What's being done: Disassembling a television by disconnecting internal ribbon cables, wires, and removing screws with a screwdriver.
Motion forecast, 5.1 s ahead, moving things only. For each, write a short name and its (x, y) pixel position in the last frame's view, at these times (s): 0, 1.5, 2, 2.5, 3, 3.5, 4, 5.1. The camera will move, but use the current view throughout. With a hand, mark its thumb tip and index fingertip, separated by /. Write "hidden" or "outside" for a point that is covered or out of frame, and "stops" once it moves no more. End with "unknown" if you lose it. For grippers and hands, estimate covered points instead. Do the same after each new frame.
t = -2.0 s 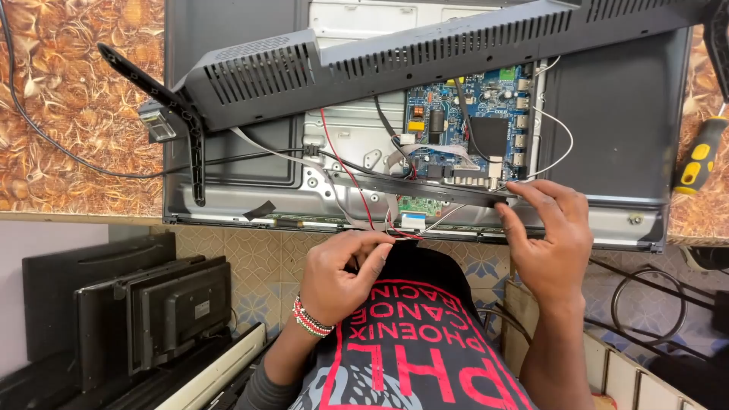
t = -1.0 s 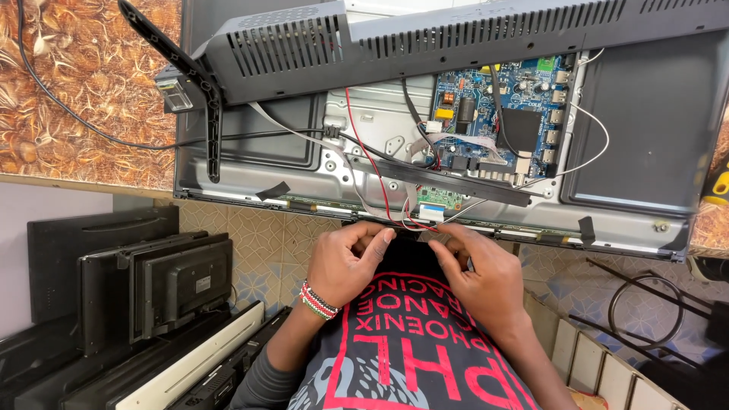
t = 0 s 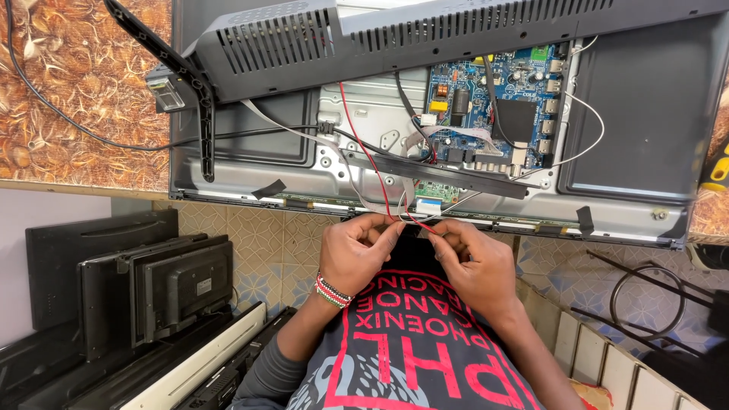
right hand: (436, 235)/(434, 228) (432, 230)/(433, 226) (428, 235)/(429, 234) (422, 231)/(423, 230) (423, 230)/(420, 231) (427, 229)/(421, 225) (423, 229)/(429, 229) (423, 224)/(429, 224)

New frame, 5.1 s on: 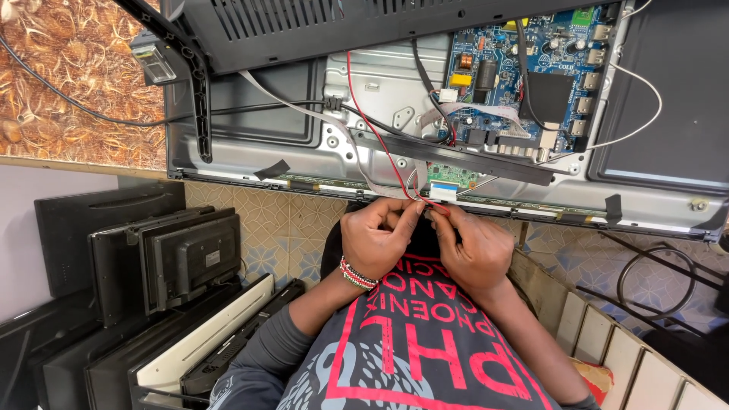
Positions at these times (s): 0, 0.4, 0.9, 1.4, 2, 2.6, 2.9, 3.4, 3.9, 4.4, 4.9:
long narrow black strip: (456, 157) (456, 157) (456, 157) (456, 157) (454, 160) (450, 175) (444, 171) (450, 162) (451, 166) (447, 165) (456, 171)
grey flat ribbon cable: (404, 192) (404, 192) (404, 192) (404, 192) (404, 192) (404, 192) (474, 151) (474, 120) (470, 119) (469, 117) (484, 112)
red and white wires with plug: (426, 202) (428, 201) (437, 209) (427, 216) (423, 213) stops
left hand: (417, 203)/(413, 208) (418, 205)/(416, 215) (416, 222)/(419, 223) (404, 223)/(418, 222) (399, 213)/(398, 227) (417, 187)/(402, 143) (405, 174)/(398, 127) (404, 166)/(394, 131) stops
right hand: (436, 211)/(443, 211) (443, 211)/(445, 208) (459, 217)/(458, 211) (438, 229)/(442, 221) (536, 183)/(562, 167) (542, 191)/(551, 178) (518, 140)/(511, 107) (510, 148)/(520, 120) (514, 135)/(514, 130) (520, 129)/(516, 119) (532, 132)/(536, 114)

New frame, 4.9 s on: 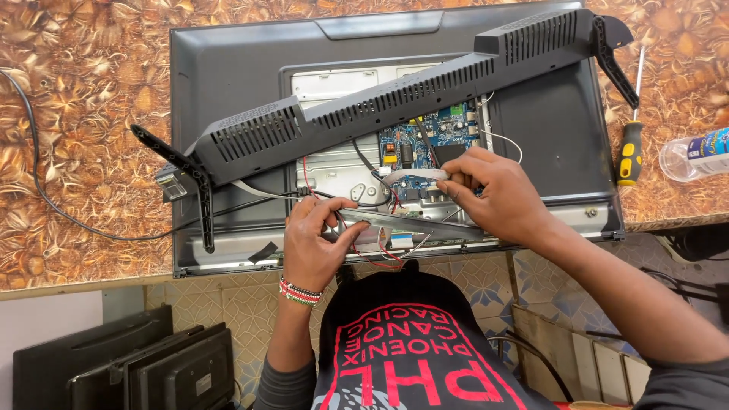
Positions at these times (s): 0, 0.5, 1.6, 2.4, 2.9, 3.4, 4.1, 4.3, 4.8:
long narrow black strip: (410, 224) (407, 233) (392, 229) (410, 232) (411, 233) (412, 232) (409, 225) stops
grey flat ribbon cable: (404, 174) (398, 176) (386, 180) (394, 178) (395, 191) (410, 240) (380, 267) stops
left hand: (367, 224)/(352, 204) (362, 227)/(349, 200) (359, 237)/(331, 199) (358, 229)/(351, 209) stops
right hand: (445, 182)/(445, 171) (438, 186)/(417, 160) (459, 244)/(456, 235) (438, 189)/(437, 180) (446, 195)/(429, 189) (494, 255)/(480, 236) (480, 299)/(471, 265) (486, 255)/(468, 234) (391, 196)/(384, 186)

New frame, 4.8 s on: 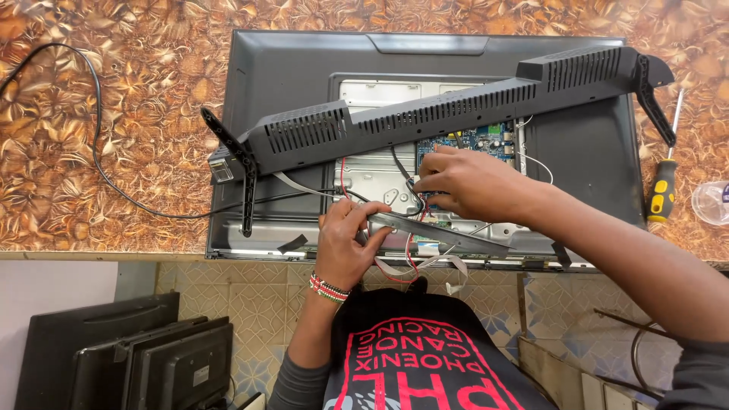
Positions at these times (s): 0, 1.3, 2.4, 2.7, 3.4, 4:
red and white wires with plug: (410, 269) (412, 266) (415, 245) (450, 232) (464, 300) (473, 315)
left hand: (391, 231)/(388, 209) (392, 232)/(388, 210) (393, 231)/(387, 210) (391, 232)/(385, 211) (387, 230)/(385, 206) (385, 254)/(379, 262)
right hand: (427, 202)/(420, 192) (425, 205)/(441, 213) (434, 192)/(437, 203) (480, 208)/(477, 214) (516, 293)/(521, 304) (523, 354)/(526, 339)

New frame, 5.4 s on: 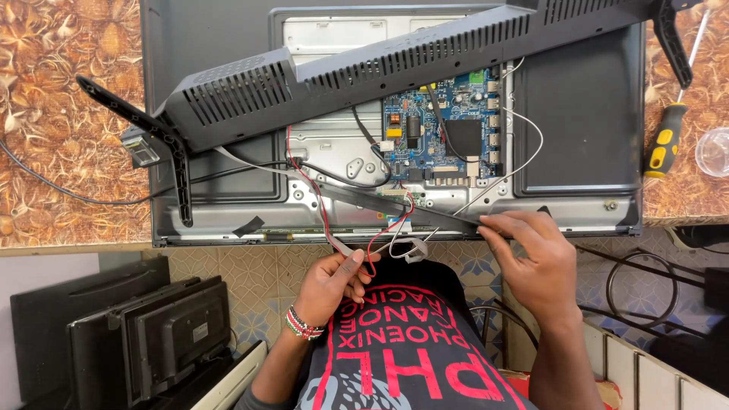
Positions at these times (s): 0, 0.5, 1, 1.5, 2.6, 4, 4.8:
black vented TV back cover with feet: (401, 65) (401, 65) (401, 65) (401, 65) (399, 63) (224, 342) outside
long narrow black strip: (399, 208) (398, 186) (392, 200) (392, 200) (392, 200) (392, 200) hidden
grey flat ribbon cable: (355, 259) (363, 268) (369, 275) (390, 247) (426, 102) (262, 407) outside
red and white wires with plug: (374, 253) (378, 253) (376, 259) (389, 241) (449, 130) (459, 330) (216, 403)
left hand: (361, 252)/(370, 270) (368, 270)/(376, 282) (370, 273)/(381, 287) (367, 251)/(387, 242) (340, 129)/(316, 52) unknown
right hand: (480, 228)/(483, 214) (494, 182)/(497, 173) (435, 302)/(442, 226) (527, 229)/(517, 219) (492, 69)/(482, 3) (487, 347)/(450, 296) (268, 349)/(249, 338)

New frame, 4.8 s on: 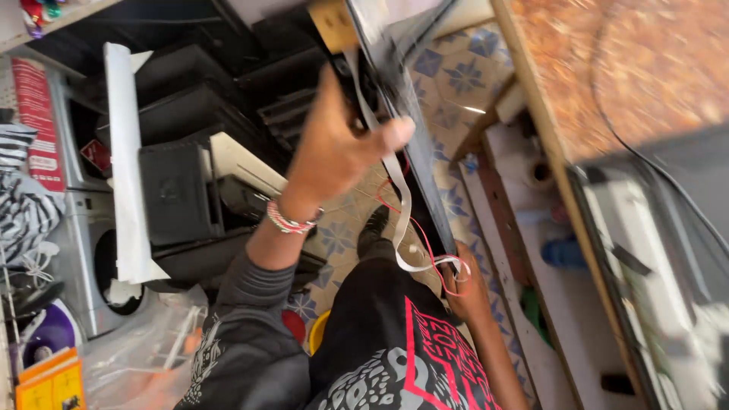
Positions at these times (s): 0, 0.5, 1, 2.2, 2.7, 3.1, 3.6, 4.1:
black vented TV back cover with feet: (401, 125) (304, 82) (285, 85) (309, 123) (314, 122) (282, 89) (272, 82) (273, 77)
grey flat ribbon cable: (401, 205) (320, 99) (307, 95) (322, 132) (330, 130) (304, 93) (291, 90) (288, 90)
red and white wires with plug: (447, 268) (326, 100) (312, 98) (337, 140) (342, 137) (313, 93) (298, 91) (297, 90)
left hand: (408, 126)/(375, 52) (311, 73)/(280, 64) (280, 69)/(260, 85) (280, 87)/(281, 101) (289, 100)/(286, 107) (275, 82)/(257, 85) (256, 72)/(249, 69) (263, 55)/(246, 69)
right hand: (442, 265)/(450, 243) (408, 198)/(422, 195) (465, 229)/(465, 235) (439, 256)/(442, 268) (440, 225)/(443, 232) (438, 226)/(441, 236) (434, 216)/(436, 228) (434, 217)/(434, 226)

